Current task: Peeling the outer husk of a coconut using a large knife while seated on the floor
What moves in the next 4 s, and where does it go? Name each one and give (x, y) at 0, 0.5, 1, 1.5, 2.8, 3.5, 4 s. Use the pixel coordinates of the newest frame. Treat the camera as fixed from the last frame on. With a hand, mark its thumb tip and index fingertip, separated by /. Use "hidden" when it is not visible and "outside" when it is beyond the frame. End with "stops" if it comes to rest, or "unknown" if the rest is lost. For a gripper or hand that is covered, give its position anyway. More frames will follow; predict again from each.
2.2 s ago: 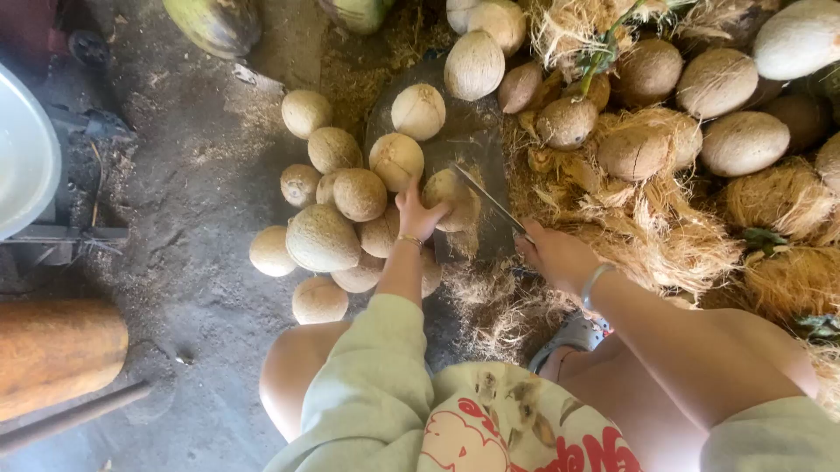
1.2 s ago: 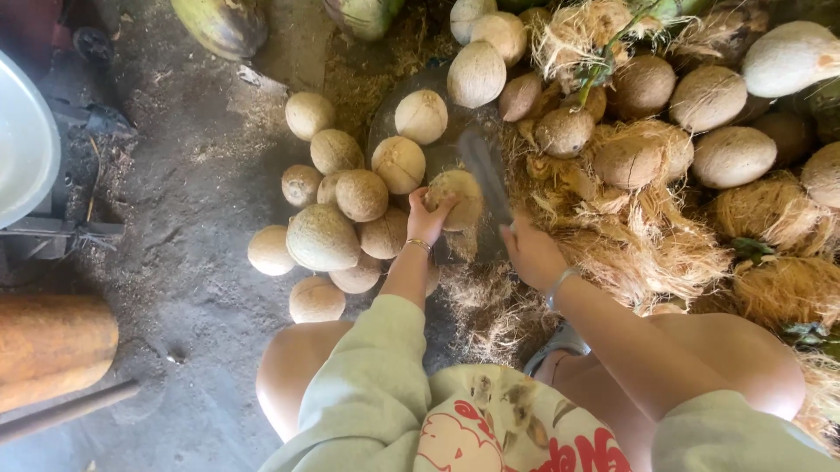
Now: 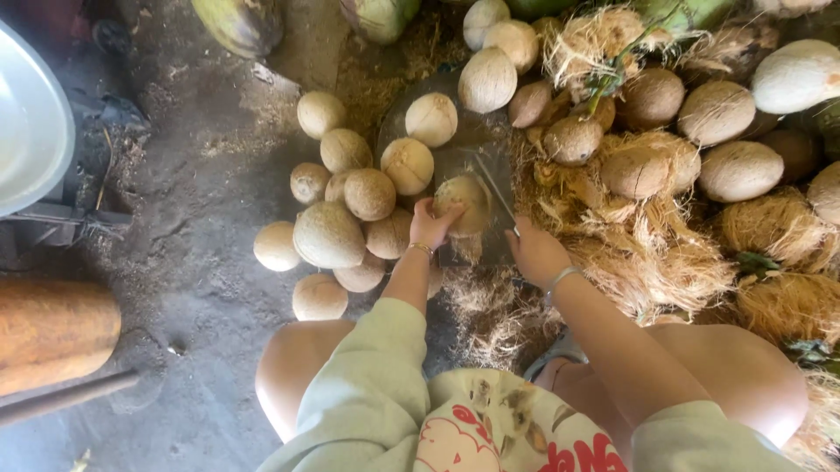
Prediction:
large steel cleaver: (497, 193) (489, 184) (496, 199) (500, 175) (496, 189) (481, 178) (485, 160)
right hand: (509, 234)/(517, 233) (504, 226)/(514, 218) (511, 235)/(518, 236) (507, 216)/(519, 210) (503, 226)/(512, 230) (493, 216)/(502, 210) (497, 209)/(509, 196)

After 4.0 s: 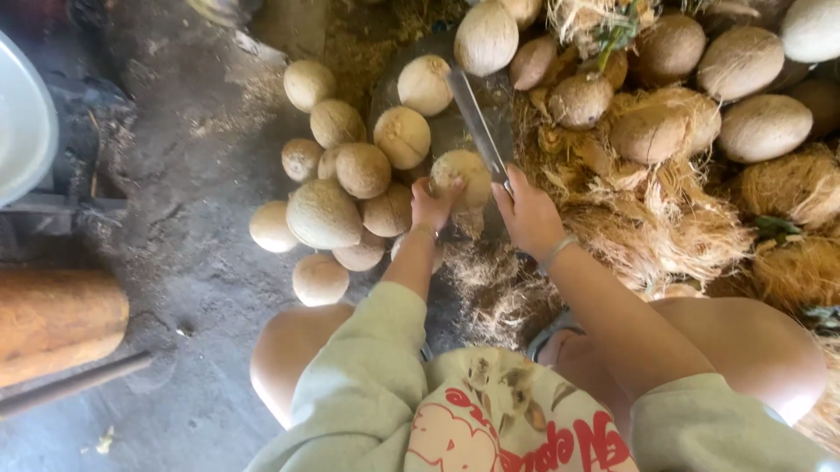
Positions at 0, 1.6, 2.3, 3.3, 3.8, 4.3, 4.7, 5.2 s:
large steel cleaver: (479, 131) (509, 154) (509, 230) (518, 249) (536, 151) (511, 155) (505, 156) (518, 159)
pale husked coconut: (461, 180) (458, 168) (458, 168) (458, 168) (459, 161) (461, 164) (467, 160) (465, 157)
left hand: (468, 180)/(429, 180) (394, 158)/(397, 147) (430, 166)/(421, 168) (434, 128)/(439, 123) (471, 175)/(442, 132) (479, 167)/(438, 142) (468, 169)/(440, 138) (472, 170)/(434, 152)
right hand: (493, 185)/(506, 169) (545, 177)/(546, 175) (559, 259)/(548, 240) (563, 277)/(550, 254) (560, 201)/(556, 187) (526, 204)/(530, 195) (527, 205)/(534, 197) (530, 208)/(536, 201)

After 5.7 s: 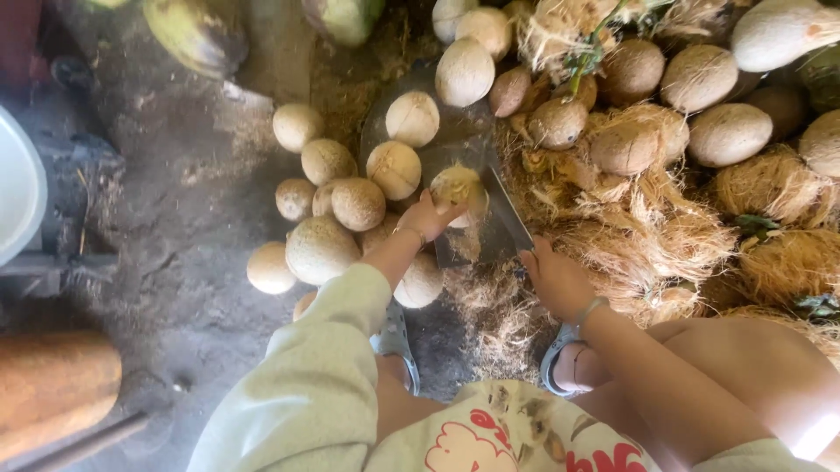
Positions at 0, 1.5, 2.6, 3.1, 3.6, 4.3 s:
large steel cleaver: (509, 208) (511, 211) (487, 172) (472, 166) (468, 165) (487, 147)
pale husked coconut: (458, 195) (459, 199) (453, 198) (451, 213) stops
left hand: (468, 202)/(426, 189) (468, 204)/(426, 192) (462, 196)/(425, 198) (451, 210)/(423, 198) stops
right hand: (525, 250)/(531, 246) (528, 254)/(532, 252) (498, 209)/(504, 205) (482, 211)/(489, 203) (486, 215)/(492, 202) (493, 197)/(493, 200)

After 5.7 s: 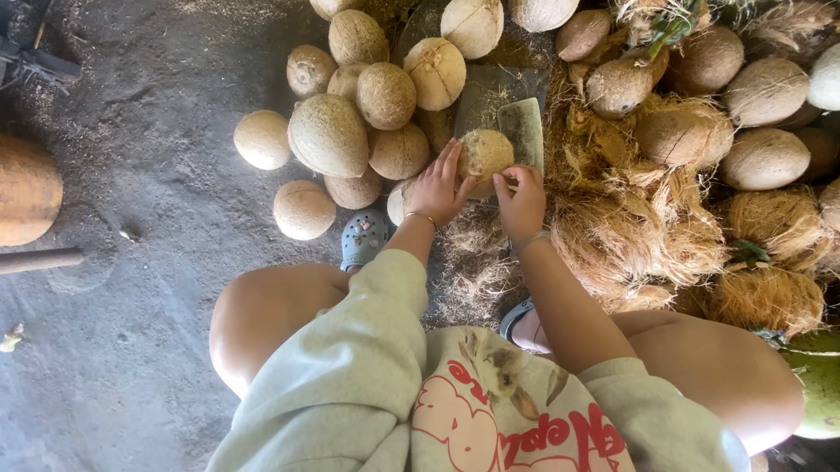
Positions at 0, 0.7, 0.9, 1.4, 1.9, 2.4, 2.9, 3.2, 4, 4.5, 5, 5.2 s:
large steel cleaver: (522, 144) (522, 144) (522, 144) (522, 144) (522, 144) (527, 145) (568, 104) (526, 145) (528, 130) (534, 113) (548, 119) (524, 140)
pale husked coconut: (483, 161) (483, 161) (483, 162) (484, 161) (485, 161) (491, 146) (479, 131) (479, 130) (477, 131) (478, 149) stops
left hand: (472, 181)/(458, 144) (472, 182)/(457, 145) (472, 182)/(458, 144) (473, 182)/(458, 144) (474, 182)/(460, 143) (502, 161)/(469, 122) (478, 116)/(450, 102) (471, 110)/(459, 96) (469, 122)/(466, 101) (497, 148)/(463, 115) (489, 139)/(461, 114) (487, 138)/(461, 116)
right hand: (498, 174)/(506, 176) (501, 177)/(513, 173) (502, 177)/(511, 178) (517, 164)/(518, 169) (501, 171)/(500, 182) (515, 210)/(539, 171) (560, 160)/(559, 158) (531, 187)/(528, 196) (526, 189)/(526, 195) (528, 170)/(528, 174) (532, 177)/(526, 179) (525, 185)/(519, 197)

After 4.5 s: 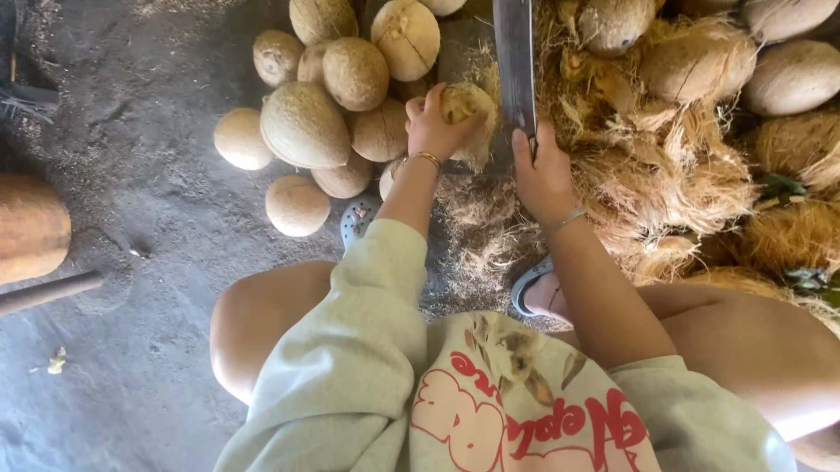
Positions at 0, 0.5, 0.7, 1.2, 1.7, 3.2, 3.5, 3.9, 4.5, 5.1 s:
large steel cleaver: (517, 69) (534, 73) (511, 101) (546, 80) (504, 99) (497, 96) (510, 92) (507, 102) (506, 96) (484, 134)
pale husked coconut: (465, 118) (463, 116) (461, 120) (461, 120) (452, 123) (449, 125) (450, 123) (450, 125) (446, 123) (445, 139)
left hand: (484, 114)/(443, 82) (474, 106)/(441, 82) (472, 105)/(442, 84) (465, 100)/(442, 84) (449, 108)/(422, 99) (444, 115)/(417, 109) (443, 114)/(417, 110) (441, 116)/(414, 111) (440, 114)/(413, 109) (444, 120)/(411, 126)
right hand: (518, 135)/(519, 139) (523, 142)/(519, 145) (518, 151)/(514, 164) (530, 140)/(520, 145) (512, 147)/(504, 160) (501, 151)/(501, 155) (507, 150)/(504, 158) (507, 150)/(500, 153) (506, 151)/(501, 168) (489, 186)/(495, 192)

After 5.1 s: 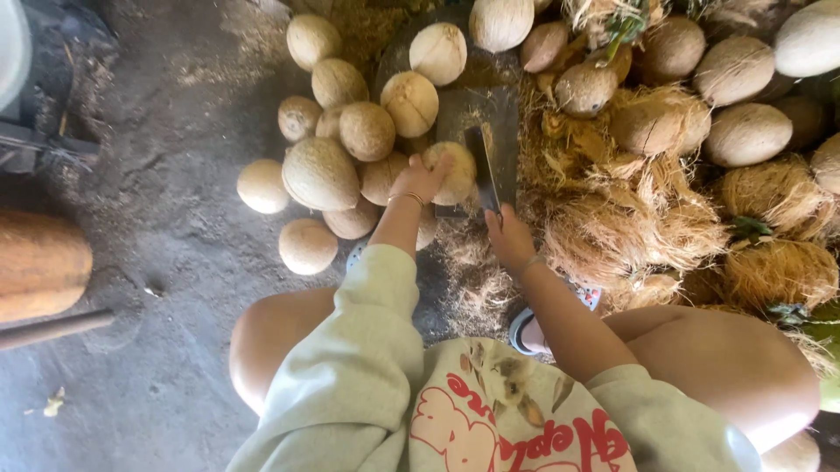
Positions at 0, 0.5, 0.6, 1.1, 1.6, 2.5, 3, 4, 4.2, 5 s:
large steel cleaver: (483, 169) (498, 169) (513, 166) (521, 213) (606, 136) (552, 104) (555, 118) (555, 102) (564, 98) (544, 116)
pale husked coconut: (448, 173) (462, 162) (473, 161) (466, 177) (471, 165) (505, 120) (505, 122) (502, 132) (501, 133) (491, 125)
left hand: (448, 156)/(417, 163) (468, 174)/(440, 168) (461, 173)/(455, 167) (465, 235)/(446, 224) (471, 173)/(454, 186) (513, 122)/(473, 105) (518, 127)/(480, 102) (509, 145)/(483, 105) (506, 146)/(481, 104) (497, 133)/(461, 106)
right hand: (487, 214)/(492, 221) (492, 208)/(502, 216) (501, 199)/(511, 209) (507, 253)/(520, 252) (599, 208)/(600, 212) (555, 157)/(558, 154) (555, 165)/(556, 170) (555, 152)/(551, 158) (560, 150)/(555, 158) (548, 162)/(547, 164)

